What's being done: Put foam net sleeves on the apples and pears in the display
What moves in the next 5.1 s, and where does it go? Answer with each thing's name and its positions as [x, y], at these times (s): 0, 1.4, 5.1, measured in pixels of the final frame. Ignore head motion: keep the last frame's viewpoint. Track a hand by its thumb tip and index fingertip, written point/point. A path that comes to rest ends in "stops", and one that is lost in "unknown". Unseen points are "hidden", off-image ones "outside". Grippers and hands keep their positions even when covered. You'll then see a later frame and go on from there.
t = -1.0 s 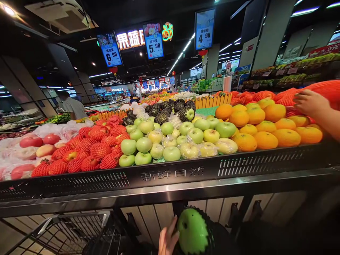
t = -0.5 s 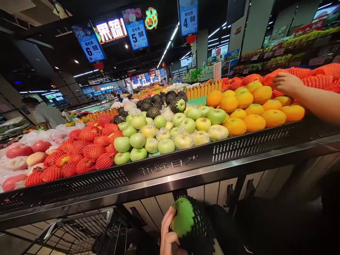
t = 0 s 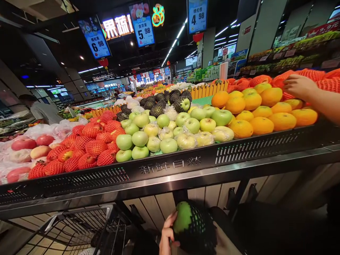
green apple: [188, 222] [186, 221] [145, 88]
black foam net sleeve: [197, 227] [188, 221] [144, 87]
right hand: [199, 237]/[194, 217] [194, 232]/[189, 222] [322, 65]/[309, 80]

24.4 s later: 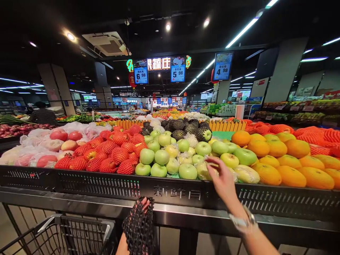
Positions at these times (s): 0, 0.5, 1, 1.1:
large green apple: [203, 149] [202, 149] [204, 165] [195, 188]
right hand: [206, 166]/[204, 161] [197, 151]/[205, 143] [209, 167]/[206, 157] [203, 190]/[196, 175]

